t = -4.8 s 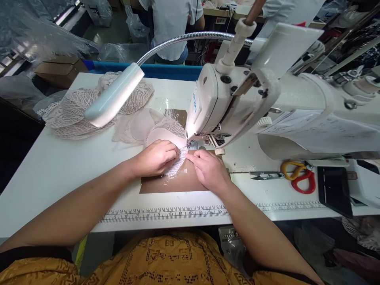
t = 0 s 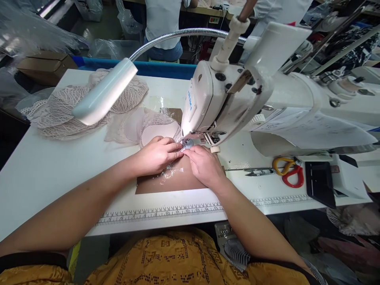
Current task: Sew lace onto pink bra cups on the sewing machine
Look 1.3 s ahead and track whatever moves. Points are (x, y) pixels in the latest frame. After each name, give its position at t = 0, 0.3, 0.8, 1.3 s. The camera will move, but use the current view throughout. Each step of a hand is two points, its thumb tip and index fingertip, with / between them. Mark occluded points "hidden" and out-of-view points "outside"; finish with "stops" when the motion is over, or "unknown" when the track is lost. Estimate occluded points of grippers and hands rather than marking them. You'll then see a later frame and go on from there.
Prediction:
pink bra cup with lace: (163, 134) (162, 131) (161, 129) (165, 156)
left hand: (173, 158)/(184, 153) (173, 156)/(184, 150) (175, 151)/(183, 144) (177, 162)/(173, 158)

